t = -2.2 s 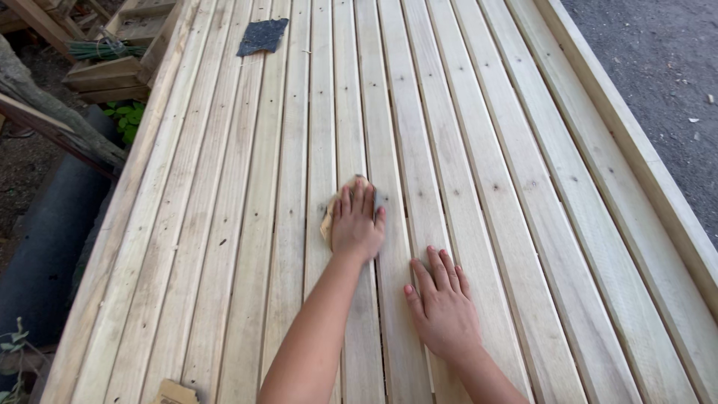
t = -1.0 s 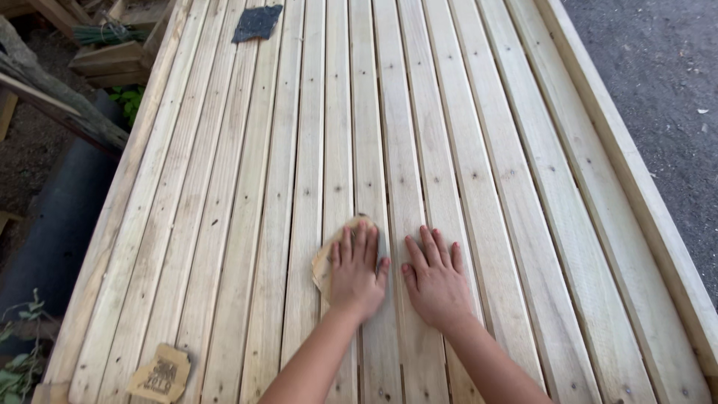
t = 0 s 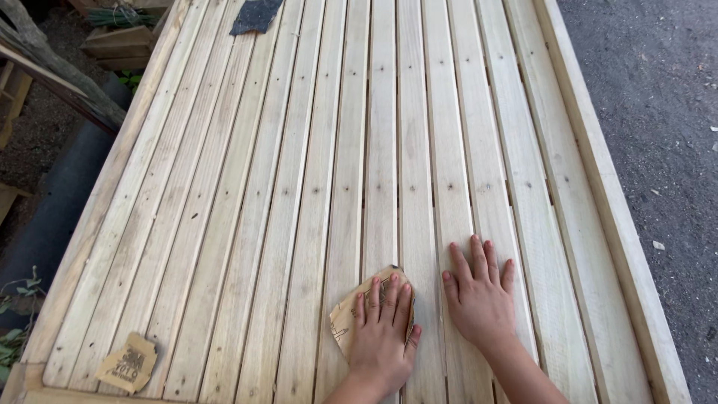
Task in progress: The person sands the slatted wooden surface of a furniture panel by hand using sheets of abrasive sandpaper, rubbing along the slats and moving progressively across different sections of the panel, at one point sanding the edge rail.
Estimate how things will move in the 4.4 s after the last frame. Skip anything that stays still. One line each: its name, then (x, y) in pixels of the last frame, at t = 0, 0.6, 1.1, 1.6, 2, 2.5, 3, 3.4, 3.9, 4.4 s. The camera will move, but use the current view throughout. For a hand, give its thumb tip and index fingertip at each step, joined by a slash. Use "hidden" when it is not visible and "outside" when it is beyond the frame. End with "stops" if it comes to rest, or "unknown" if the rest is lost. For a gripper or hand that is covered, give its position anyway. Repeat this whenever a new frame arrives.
large tan folded sandpaper sheet: (370, 311) (394, 256) (403, 196) (454, 331) (450, 178) (458, 290) (442, 237) (440, 243) (471, 244) (428, 189)
left hand: (419, 322)/(404, 281) (445, 269)/(435, 228) (447, 207)/(448, 180) (498, 381)/(518, 334) (497, 194)/(499, 165) (504, 324)/(506, 284) (492, 240)/(479, 208) (489, 252)/(478, 220) (521, 259)/(508, 217) (470, 174)/(448, 152)
right hand: (446, 273)/(456, 242) (459, 265)/(472, 237) (465, 263)/(480, 239) (531, 287)/(552, 262) (541, 272)/(562, 248) (529, 276)/(542, 247) (525, 263)/(523, 227) (520, 272)/(516, 235) (514, 241)/(514, 203) (490, 219)/(482, 178)

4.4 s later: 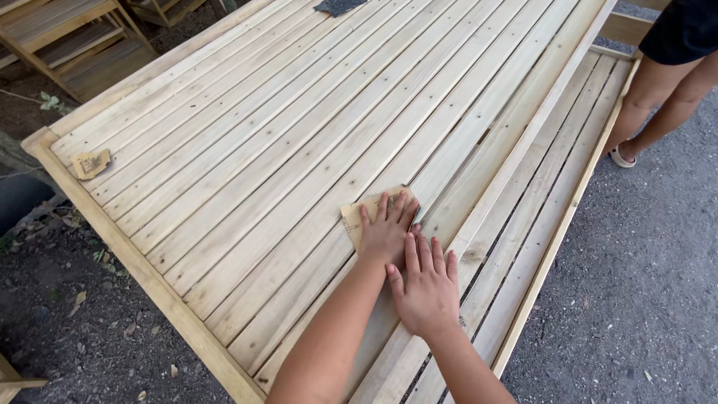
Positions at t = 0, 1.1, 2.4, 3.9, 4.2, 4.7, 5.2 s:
large tan folded sandpaper sheet: (377, 217) (271, 309) (262, 272) (281, 325) (302, 303) (297, 327) (325, 295)
left hand: (419, 227)/(415, 199) (304, 279)/(279, 254) (245, 335)/(224, 335) (230, 368)/(216, 369) (228, 366)/(218, 369) (228, 365)/(222, 368) (228, 363)/(224, 366)
right hand: (391, 267)/(415, 233) (371, 261)/(370, 229) (256, 318)/(235, 293) (308, 358)/(291, 366) (320, 343)/(304, 355) (323, 368)/(291, 359) (335, 344)/(305, 345)

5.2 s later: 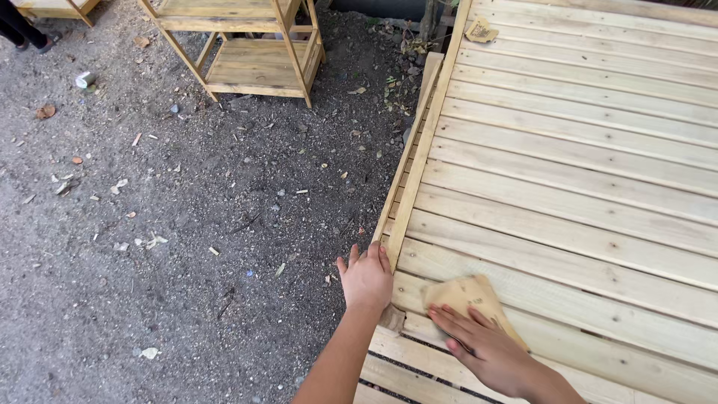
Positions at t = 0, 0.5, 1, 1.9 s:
large tan folded sandpaper sheet: (471, 311) (460, 292) (442, 300) (436, 300)
right hand: (435, 340)/(419, 307) (441, 318)/(419, 307) (427, 337)/(414, 298) (410, 336)/(401, 298)

